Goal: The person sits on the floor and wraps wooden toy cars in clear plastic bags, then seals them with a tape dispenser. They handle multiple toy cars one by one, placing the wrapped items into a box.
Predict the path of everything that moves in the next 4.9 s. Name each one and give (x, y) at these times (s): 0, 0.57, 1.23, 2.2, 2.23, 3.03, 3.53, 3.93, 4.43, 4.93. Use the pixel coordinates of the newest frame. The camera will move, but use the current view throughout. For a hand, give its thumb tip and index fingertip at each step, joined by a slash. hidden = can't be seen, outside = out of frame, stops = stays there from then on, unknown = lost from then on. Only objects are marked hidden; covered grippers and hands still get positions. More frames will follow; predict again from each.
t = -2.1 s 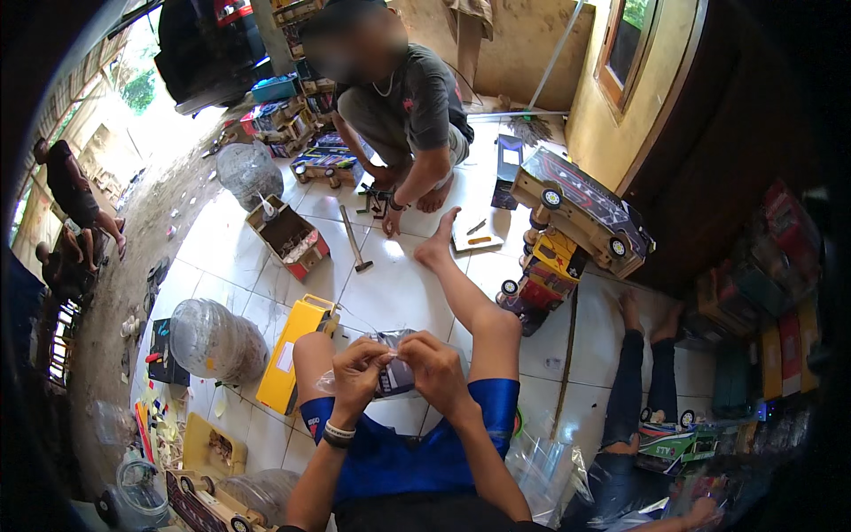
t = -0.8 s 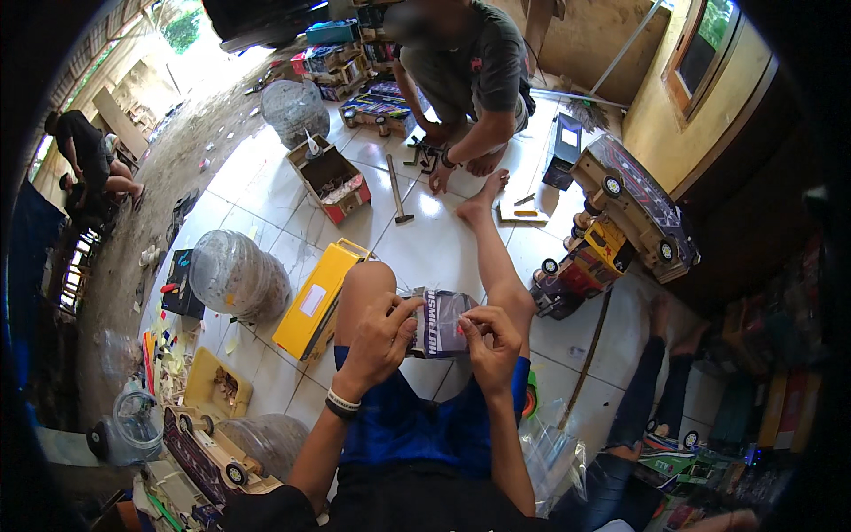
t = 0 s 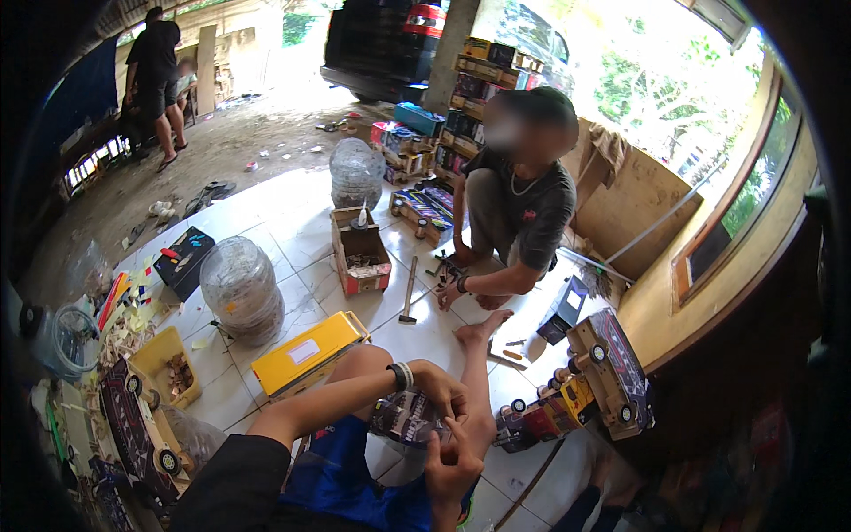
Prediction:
purple toy bus in clear plastic bag: (403, 418) (416, 427) (405, 412) (409, 405) (412, 404) (418, 409) (413, 410) (411, 408) (410, 412) (417, 417)
left hand: (450, 432)/(448, 432) (456, 432)/(466, 421) (466, 445)/(474, 423) (419, 425)/(417, 419) (420, 423)/(419, 418) (419, 415)/(414, 410) (417, 423)/(416, 415) (416, 422)/(421, 416) (417, 418)/(415, 412) (427, 420)/(424, 412)
right hand: (445, 431)/(452, 422) (456, 430)/(459, 427) (446, 426)/(448, 422) (427, 421)/(430, 415) (426, 422)/(429, 415) (424, 423)/(428, 417) (423, 418)/(428, 418) (421, 416)/(427, 412) (422, 427)/(427, 416) (419, 427)/(431, 415)

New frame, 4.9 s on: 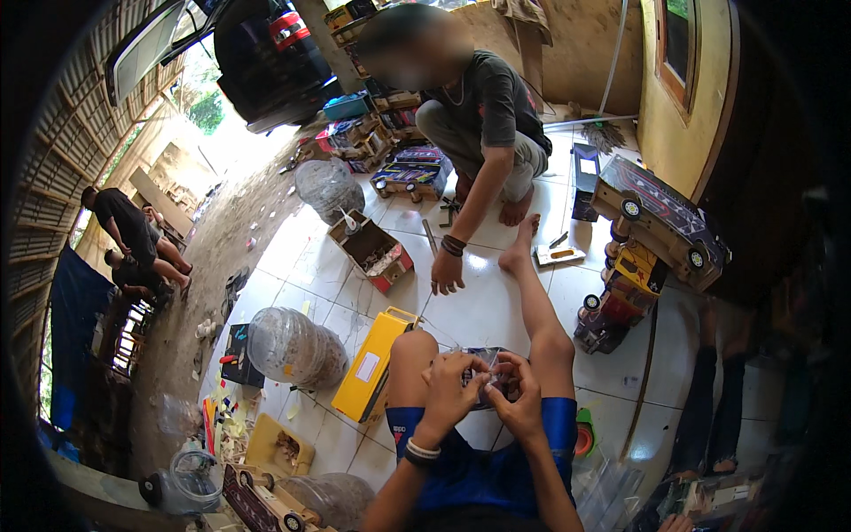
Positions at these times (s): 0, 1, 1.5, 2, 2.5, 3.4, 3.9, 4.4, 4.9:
left hand: (489, 373)/(483, 368) (481, 377)/(484, 374) (480, 371)/(499, 359) (477, 391)/(482, 374) (481, 371)/(476, 355) (483, 364)/(481, 363) (478, 357)/(473, 335) (478, 357)/(474, 337) (485, 364)/(477, 364)
right hand: (486, 384)/(492, 367) (494, 366)/(495, 360) (488, 374)/(489, 363) (488, 380)/(492, 371) (490, 378)/(497, 367) (494, 367)/(500, 345) (492, 374)/(495, 352) (501, 378)/(499, 360) (498, 371)/(503, 375)

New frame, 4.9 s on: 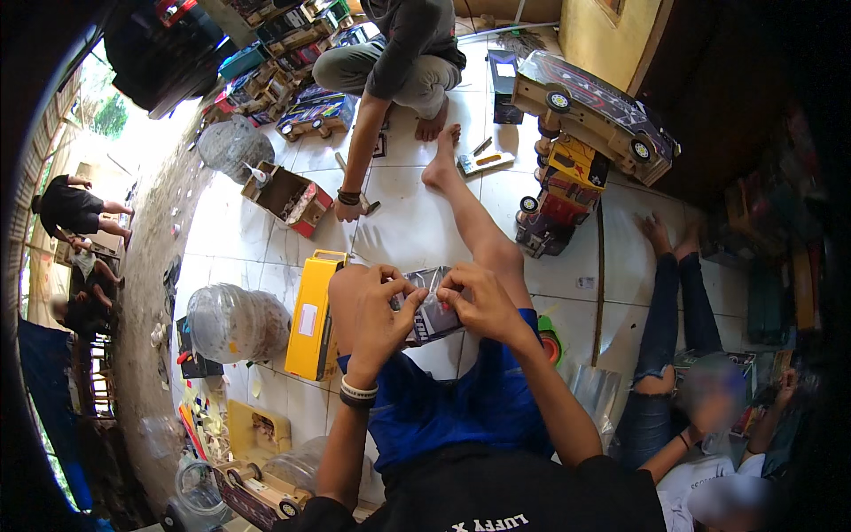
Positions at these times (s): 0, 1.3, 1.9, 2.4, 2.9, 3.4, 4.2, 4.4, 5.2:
purple toy bus in clear plastic bag: (428, 306) (431, 308) (433, 308) (431, 302) (422, 310) (412, 313) (415, 309) (415, 310) (412, 300)
left hand: (422, 290)/(414, 292) (421, 293)/(418, 296) (426, 298)/(420, 292) (423, 304)/(423, 295) (402, 271)/(406, 265) (438, 281)/(462, 268) (460, 285)/(452, 291) (453, 292)/(448, 294) (439, 299)/(430, 289)
right hand: (439, 294)/(445, 298) (434, 292)/(435, 284) (438, 302)/(440, 295) (437, 301)/(436, 287) (431, 302)/(433, 289) (429, 304)/(424, 286) (452, 307)/(455, 305) (453, 303)/(456, 302) (449, 283)/(445, 277)

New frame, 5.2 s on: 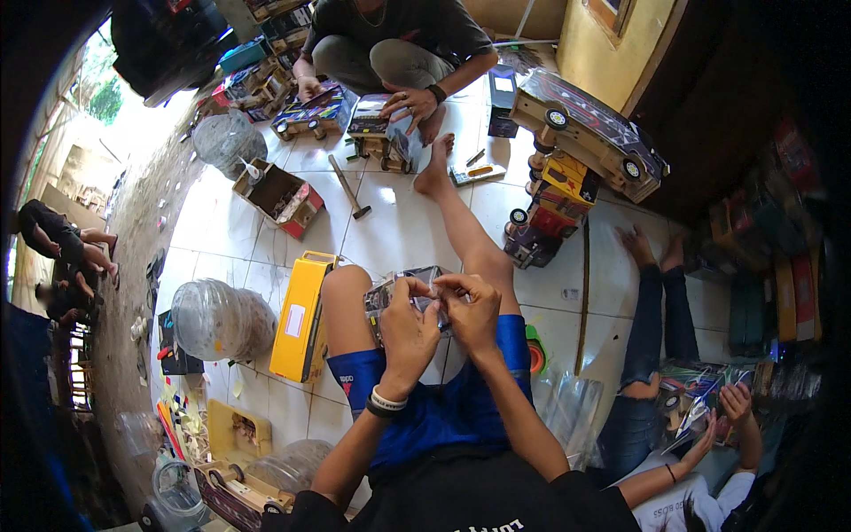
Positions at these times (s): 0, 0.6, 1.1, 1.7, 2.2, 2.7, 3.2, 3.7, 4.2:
purple toy bus in clear plastic bag: (406, 303) (404, 303) (407, 305) (429, 309) (420, 305) (423, 308) (411, 307) (419, 313) (417, 310)
left hand: (432, 303)/(424, 294) (423, 316)/(414, 288) (425, 311)/(415, 286) (418, 308)/(419, 297) (416, 305)/(416, 302) (423, 308)/(417, 297) (425, 311)/(426, 301) (419, 308)/(414, 306) (419, 318)/(416, 292)
right hand: (442, 289)/(439, 282) (431, 294)/(430, 284) (424, 301)/(423, 296) (416, 299)/(418, 294) (435, 310)/(432, 300) (433, 307)/(431, 299) (426, 303)/(421, 293) (433, 311)/(431, 304) (432, 303)/(431, 293)

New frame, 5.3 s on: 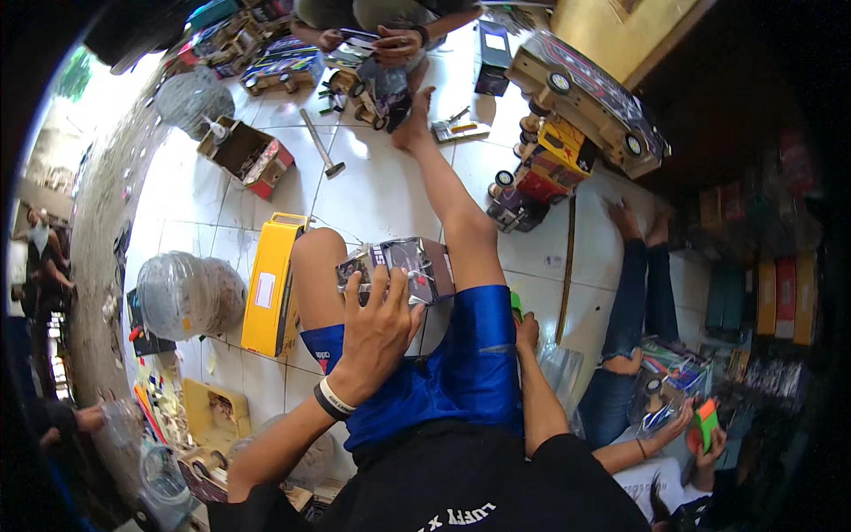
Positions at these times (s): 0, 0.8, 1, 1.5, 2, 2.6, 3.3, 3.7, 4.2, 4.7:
green and orange tape dispenser: (516, 311) (418, 209) (406, 214) (418, 237) (444, 345) (448, 335) (434, 353) (535, 328) (513, 295) (513, 292)
left hand: (418, 309)/(400, 274) (423, 304)/(403, 266) (422, 305)/(404, 266) (418, 308)/(408, 263) (405, 323)/(405, 283) (396, 327)/(419, 284) (384, 323)/(410, 299) (384, 327)/(421, 308) (423, 325)/(424, 279) (414, 354)/(413, 315)
right hand: (513, 314)/(521, 314) (411, 185)/(415, 174) (393, 187)/(407, 184) (401, 210)/(413, 199) (439, 357)/(438, 323) (446, 365)/(436, 324) (429, 374)/(416, 353) (544, 339)/(543, 306) (514, 307)/(523, 286) (500, 300)/(519, 288)

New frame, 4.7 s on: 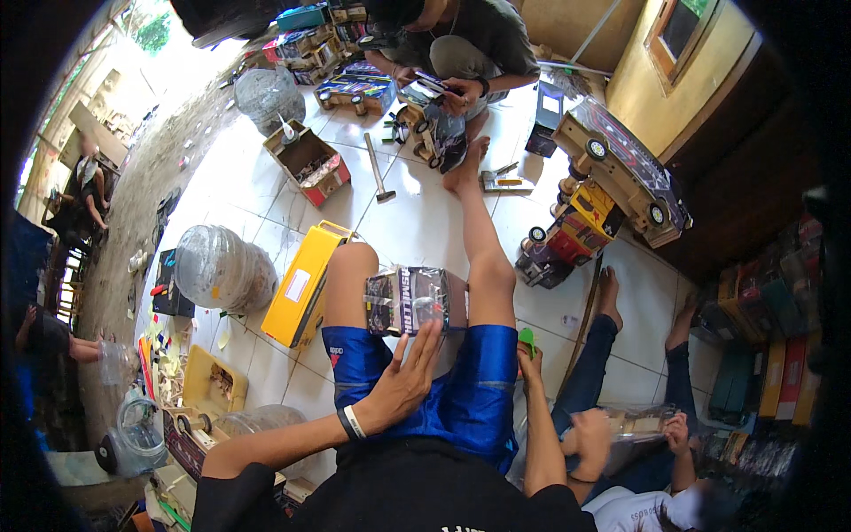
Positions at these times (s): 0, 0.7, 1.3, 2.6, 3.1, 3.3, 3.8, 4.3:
purple toy bus in clear plastic bag: (415, 301) (421, 293) (351, 229) (286, 286) stops
dark toy bus with wooden underside: (622, 170) (622, 170) (622, 170) (622, 170) (623, 169) (622, 161) (458, 225) (430, 253)
left hand: (421, 374)/(429, 337) (393, 324)/(419, 257) (281, 251)/(255, 208) (258, 380)/(262, 376) (285, 373)/(290, 369) (273, 365)/(278, 365) (337, 313)/(344, 317) (319, 338)/(333, 336)
right hand: (512, 350)/(533, 343) (462, 285)/(466, 250) (523, 332)/(518, 321) (666, 243)/(656, 244) (679, 205)/(660, 202) (680, 193)/(685, 203) (490, 186)/(542, 160) (412, 252)/(467, 213)

